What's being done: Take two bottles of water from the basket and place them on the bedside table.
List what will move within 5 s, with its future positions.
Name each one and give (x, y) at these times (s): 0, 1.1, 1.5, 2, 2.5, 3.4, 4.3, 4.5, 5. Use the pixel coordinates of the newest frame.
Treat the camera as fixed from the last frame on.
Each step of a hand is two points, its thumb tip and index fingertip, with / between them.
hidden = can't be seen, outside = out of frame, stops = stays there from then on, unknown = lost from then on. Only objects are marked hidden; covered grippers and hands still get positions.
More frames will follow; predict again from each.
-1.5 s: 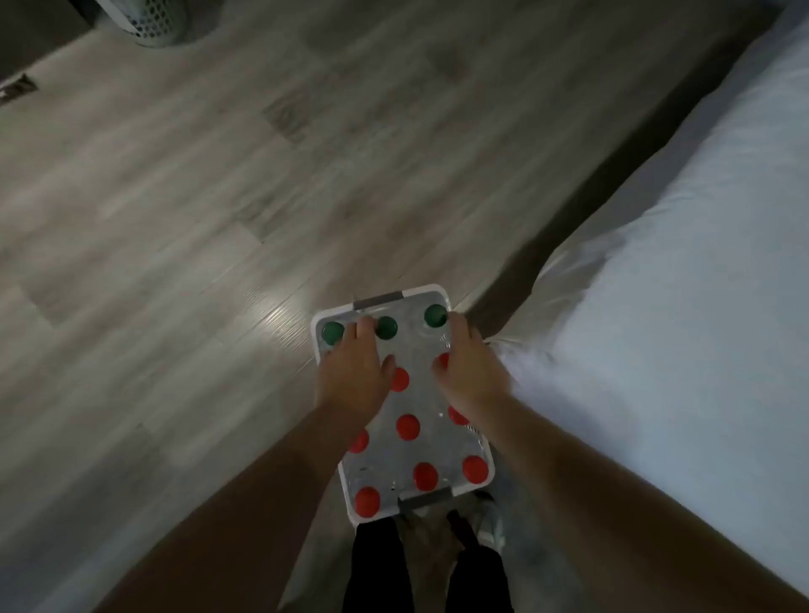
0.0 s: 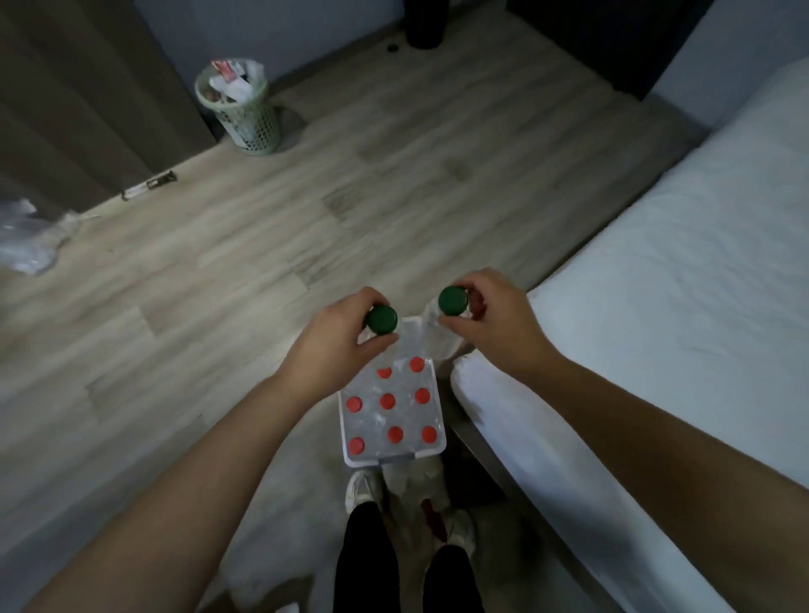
green-capped water bottle: (380, 331) outside outside outside outside hidden hidden hidden hidden
green-capped water bottle: (444, 324) outside outside outside hidden hidden hidden hidden hidden
left hand: (396, 334)/(386, 313) (701, 564)/(666, 591) outside unknown
right hand: (441, 319)/(449, 297) outside unknown

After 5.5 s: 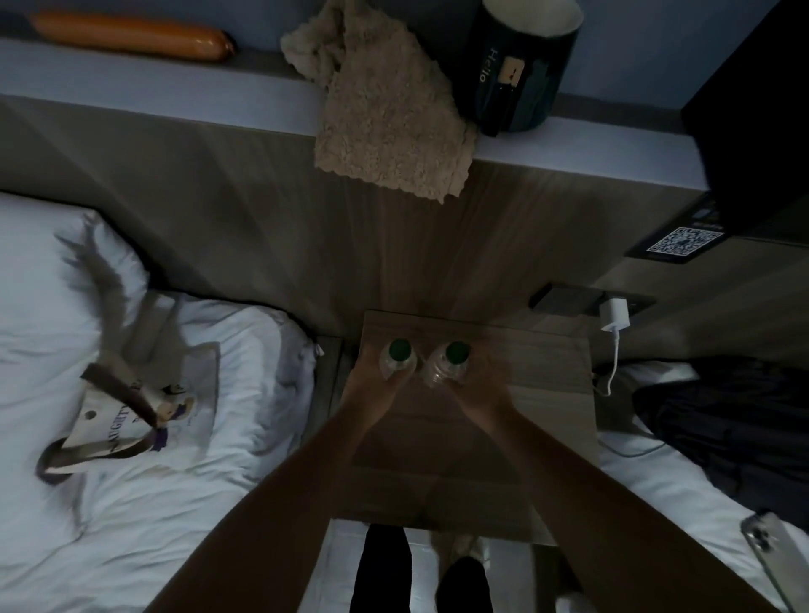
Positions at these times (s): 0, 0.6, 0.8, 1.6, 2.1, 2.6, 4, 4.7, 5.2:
left hand: (417, 362)/(401, 345) (443, 612)/(398, 584) outside outside unknown
right hand: (438, 370)/(457, 349) (525, 549)/(515, 491) (550, 591)/(533, 532) outside outside unknown

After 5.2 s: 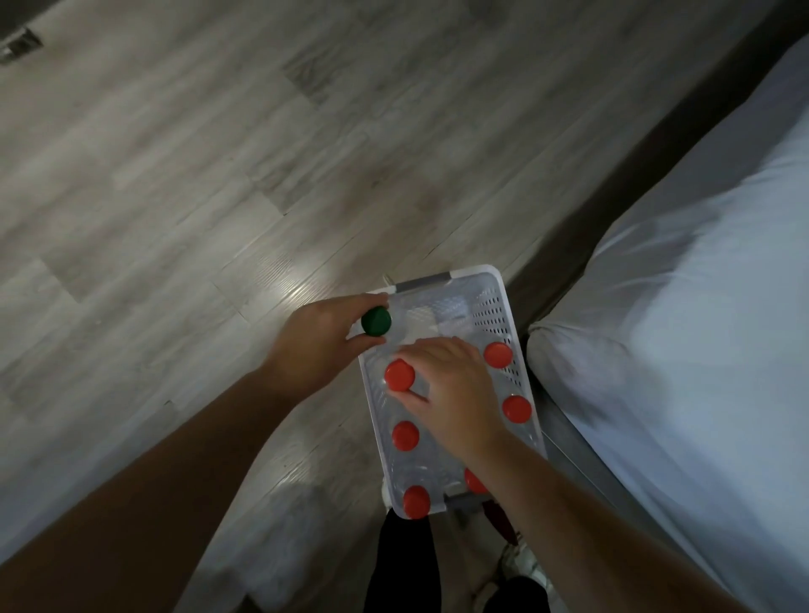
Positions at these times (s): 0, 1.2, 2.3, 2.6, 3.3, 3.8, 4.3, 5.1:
red-capped water bottle: (401, 378) hidden hidden hidden outside outside outside outside

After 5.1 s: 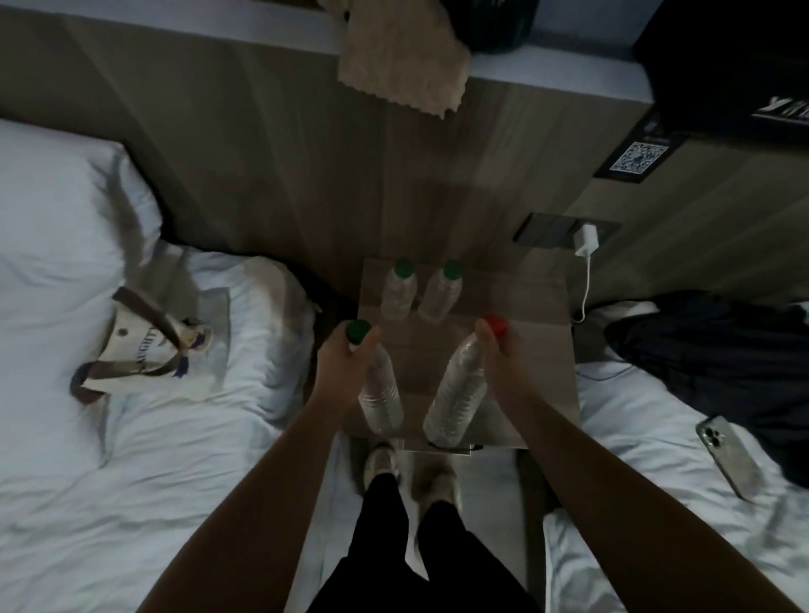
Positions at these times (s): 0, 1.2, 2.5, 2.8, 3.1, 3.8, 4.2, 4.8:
green-capped water bottle: (377, 382) (369, 338) (391, 256) stops
red-capped water bottle: (459, 389) (465, 320) (462, 335) stops
left hand: (376, 329)/(370, 336) (379, 327)/(357, 327) outside outside outside unknown
right hand: (476, 320)/(472, 342) (458, 319)/(469, 307) outside outside outside unknown

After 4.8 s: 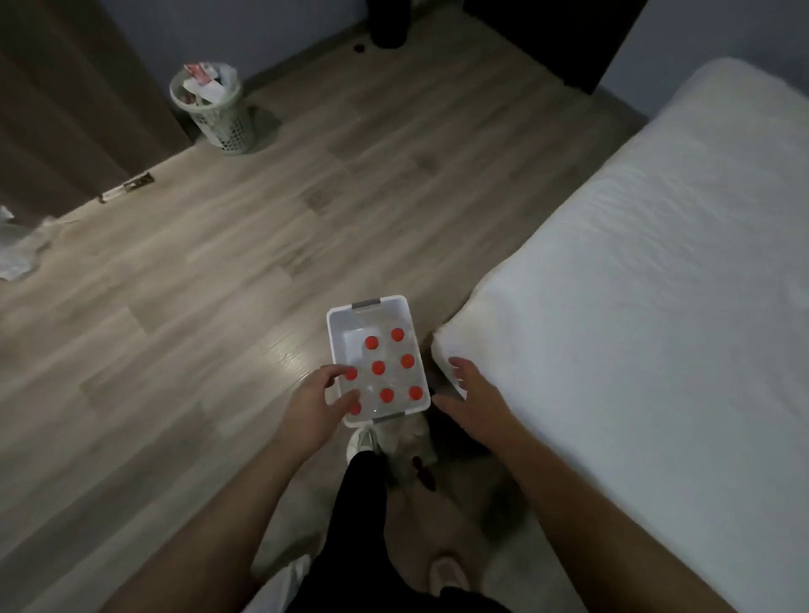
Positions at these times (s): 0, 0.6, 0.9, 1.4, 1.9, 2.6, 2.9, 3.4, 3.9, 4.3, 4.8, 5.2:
red-capped water bottle: (372, 346) (372, 346) (368, 335) (364, 314) (388, 288) outside outside outside outside hidden hidden hidden
red-capped water bottle: (397, 337) (397, 337) (395, 335) (396, 320) (458, 328) outside outside outside outside hidden hidden hidden
left hand: (356, 392)/(350, 370) (377, 345)/(374, 327) (375, 340)/(374, 323) (371, 316)/(371, 301) (403, 245)/(408, 237) outside outside outside outside unknown
right hand: (431, 385)/(447, 357) (392, 342)/(400, 328) (390, 337)/(393, 323) (389, 320)/(394, 307) (494, 298)/(495, 287) outside outside outside unknown

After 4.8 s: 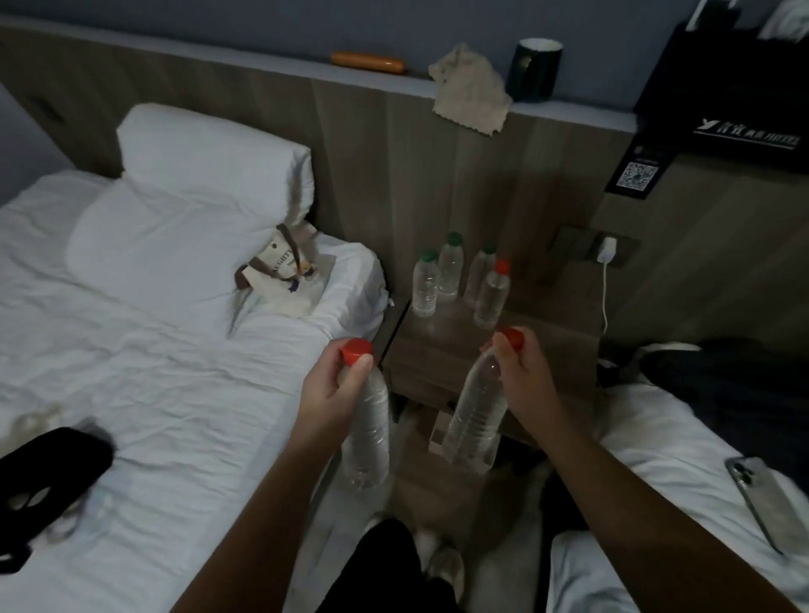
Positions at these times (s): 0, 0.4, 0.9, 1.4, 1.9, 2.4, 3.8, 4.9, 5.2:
red-capped water bottle: (365, 420) (428, 313) (453, 276) (458, 285) (464, 269) (462, 265) hidden hidden hidden
red-capped water bottle: (480, 407) (488, 321) (488, 284) (489, 295) (489, 294) (490, 296) hidden hidden hidden
left hand: (370, 358)/(373, 353) (437, 307)/(435, 290) (463, 278)/(460, 270) (468, 287)/(465, 280) (471, 271)/(469, 267) (465, 277)/(452, 259) outside unknown
right hand: (496, 334)/(491, 334) (489, 306)/(496, 301) (485, 282)/(495, 276) (486, 298)/(496, 291) (486, 294)/(497, 286) (486, 309)/(504, 293) outside outside unknown

